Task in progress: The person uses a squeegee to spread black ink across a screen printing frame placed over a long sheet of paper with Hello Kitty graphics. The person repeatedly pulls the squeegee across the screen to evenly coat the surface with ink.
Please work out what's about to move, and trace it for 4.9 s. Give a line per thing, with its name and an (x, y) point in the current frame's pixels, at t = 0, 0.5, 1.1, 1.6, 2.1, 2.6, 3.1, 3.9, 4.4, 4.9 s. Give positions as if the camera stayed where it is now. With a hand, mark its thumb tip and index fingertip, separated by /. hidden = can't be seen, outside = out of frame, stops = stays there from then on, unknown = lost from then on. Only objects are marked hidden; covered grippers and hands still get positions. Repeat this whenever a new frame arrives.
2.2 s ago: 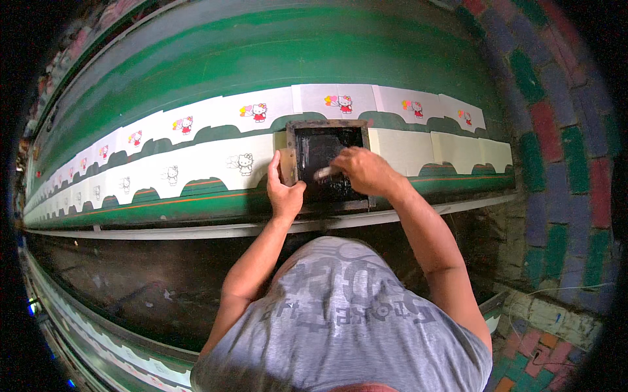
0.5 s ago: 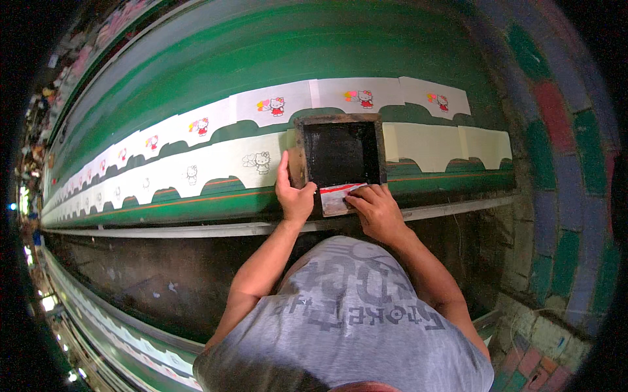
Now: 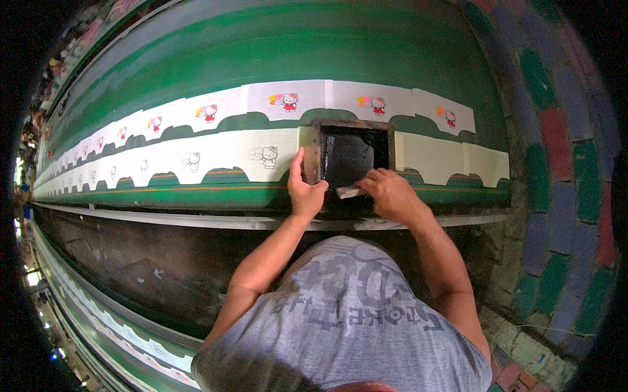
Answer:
wooden screen printing frame: (354, 165) (353, 166) (356, 163) (358, 163) (368, 166) (386, 179) (389, 180) (364, 187) (383, 189) (377, 185)
metal squeegee with red stripe: (354, 191) (355, 151) (353, 203) (354, 204) (377, 233) (396, 259) (393, 258) (390, 253) (398, 262) (396, 258)
left hand: (321, 180)/(301, 146) (322, 173)/(305, 147) (330, 176)/(306, 147) (323, 175)/(301, 145) (325, 209)/(263, 184) (336, 243)/(252, 229) (341, 238)/(259, 216) (326, 251)/(246, 267) (335, 253)/(254, 273) (329, 249)/(252, 262)
right hand: (375, 197)/(360, 184) (375, 162)/(357, 146) (364, 215)/(351, 199) (397, 207)/(395, 194) (444, 182)/(424, 149) (471, 157)/(421, 152) (457, 169)/(419, 165) (462, 237)/(460, 183) (416, 261)/(404, 206) (431, 243)/(429, 212)

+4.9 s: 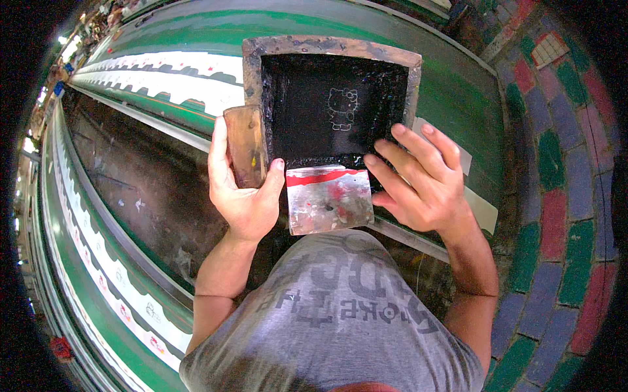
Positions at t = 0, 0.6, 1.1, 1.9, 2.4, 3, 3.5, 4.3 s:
wooden screen printing frame: (332, 118) (330, 122) (325, 133) (170, 163) (131, 172) (119, 127) (115, 98) (135, 66)
metal squeegee with red stripe: (330, 200) (328, 203) (323, 207) (186, 201) (143, 204) (122, 153) (112, 121) (127, 87)
left hand: (276, 160)/(218, 119) (277, 164)/(220, 122) (274, 171)/(223, 134) (156, 195)/(129, 185) (125, 206)/(106, 205) (108, 154)/(93, 154) (100, 120)/(87, 116) (122, 77)/(119, 68)
right hand: (370, 202)/(370, 157) (352, 189)/(353, 140) (372, 166)/(375, 139) (246, 162)/(234, 143) (160, 153)/(165, 152) (140, 113)/(145, 121) (136, 94)/(136, 98) (155, 93)/(163, 80)

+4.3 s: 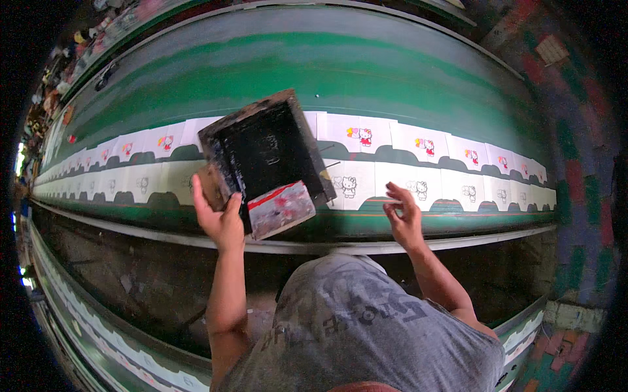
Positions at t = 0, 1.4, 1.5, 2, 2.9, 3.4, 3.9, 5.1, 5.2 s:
wooden screen printing frame: (267, 160) (353, 90) (353, 90) (353, 89) (355, 75) (364, 52) (378, 112) (281, 149) (266, 147)
metal squeegee with red stripe: (281, 210) (357, 113) (358, 114) (357, 113) (360, 104) (366, 121) (354, 209) (264, 237) (258, 231)
left hand: (239, 192)/(198, 172) (329, 95)/(312, 74) (329, 95)/(312, 74) (330, 94)/(312, 73) (332, 88)/(312, 63) (314, 68)/(260, 38) (299, 139)/(242, 88) (217, 179)/(172, 138) (207, 176)/(164, 140)
right hand: (383, 206)/(389, 183) (368, 99)/(358, 96) (367, 98)/(356, 94) (370, 101)/(359, 97) (420, 109)/(413, 103) (420, 120)/(415, 107) (467, 180)/(420, 125) (386, 200)/(392, 152) (396, 191)/(405, 153)

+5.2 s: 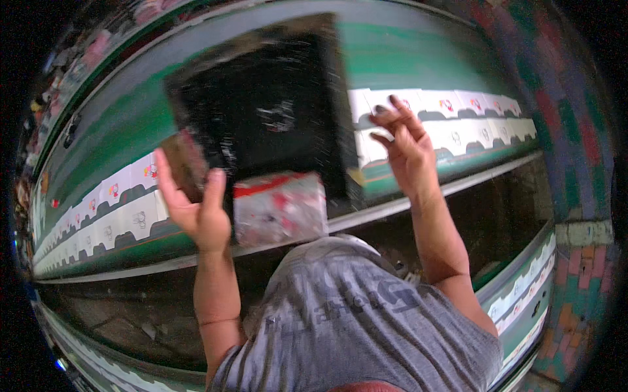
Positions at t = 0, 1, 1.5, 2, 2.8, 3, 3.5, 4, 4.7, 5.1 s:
wooden screen printing frame: (268, 124) (338, 165) (341, 167) (339, 169) (341, 168) (339, 169) (341, 166) stops
metal squeegee with red stripe: (281, 209) (346, 197) (348, 198) (347, 199) (350, 199) (351, 197) (351, 185) (346, 175) (350, 187) (350, 189)
left hand: (216, 168)/(161, 146) (314, 180)/(286, 158) (317, 181)/(288, 160) (317, 183)/(287, 160) (319, 181)/(289, 160) (319, 181)/(288, 160) (314, 175)/(289, 159) (313, 175)/(290, 159) (308, 176)/(285, 160) (315, 181)/(287, 161)
right hand: (398, 135)/(393, 103) (382, 202)/(382, 180) (386, 202)/(383, 182) (385, 206)/(383, 184) (387, 203)/(386, 183) (372, 210)/(366, 193) (368, 189)/(352, 176) (362, 182)/(347, 170) (360, 196)/(350, 186) (367, 197)/(353, 187)

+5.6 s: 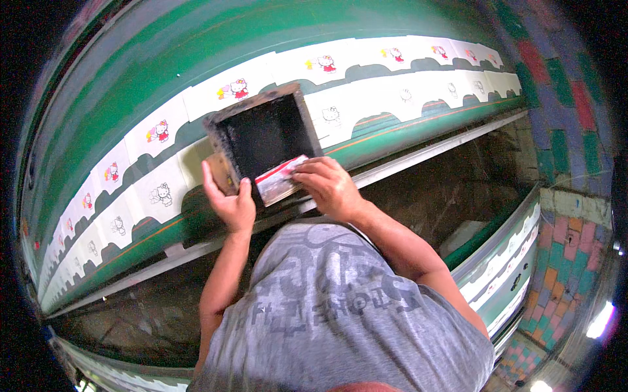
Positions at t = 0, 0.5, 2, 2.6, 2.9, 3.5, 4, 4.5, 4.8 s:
wooden screen printing frame: (265, 145) (320, 132) (318, 130) (327, 129) (328, 131) (327, 124) (392, 108) stops
metal squeegee with red stripe: (284, 179) (342, 160) (345, 154) (339, 137) (340, 145) (345, 152) (412, 132) (420, 129) (421, 129)
left hand: (245, 179)/(205, 162) (298, 157)/(259, 136) (297, 158)/(259, 136) (303, 150)/(268, 131) (297, 148)/(268, 133) (302, 155)/(267, 132) (373, 131)/(343, 105) (379, 130)/(348, 105) (379, 131)/(347, 106)
right hand: (305, 186)/(297, 176) (368, 166)/(360, 157) (368, 165)/(354, 155) (358, 140)/(338, 130) (359, 150)/(340, 141) (362, 163)/(353, 151) (428, 142)/(424, 132) (435, 139)/(435, 132) (436, 139)/(435, 131)

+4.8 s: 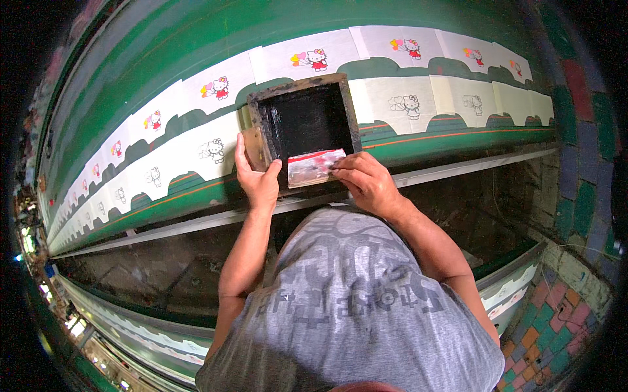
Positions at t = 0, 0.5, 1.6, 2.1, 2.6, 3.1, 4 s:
wooden screen printing frame: (305, 132) (306, 133) (306, 132) (307, 132) (307, 135) (307, 132) (364, 115)
metal squeegee with red stripe: (317, 168) (318, 167) (317, 167) (318, 166) (312, 150) (314, 167) (375, 155)
left hand: (277, 160)/(240, 134) (278, 160)/(242, 134) (278, 161)/(241, 133) (279, 159)/(242, 134) (272, 153)/(244, 132) (278, 151)/(245, 131) (334, 144)/(295, 115)
right hand: (343, 181)/(337, 173) (347, 179)/(338, 170) (347, 179)/(339, 171) (339, 172)/(322, 157) (337, 158)/(315, 144) (338, 177)/(317, 163) (395, 168)/(387, 154)

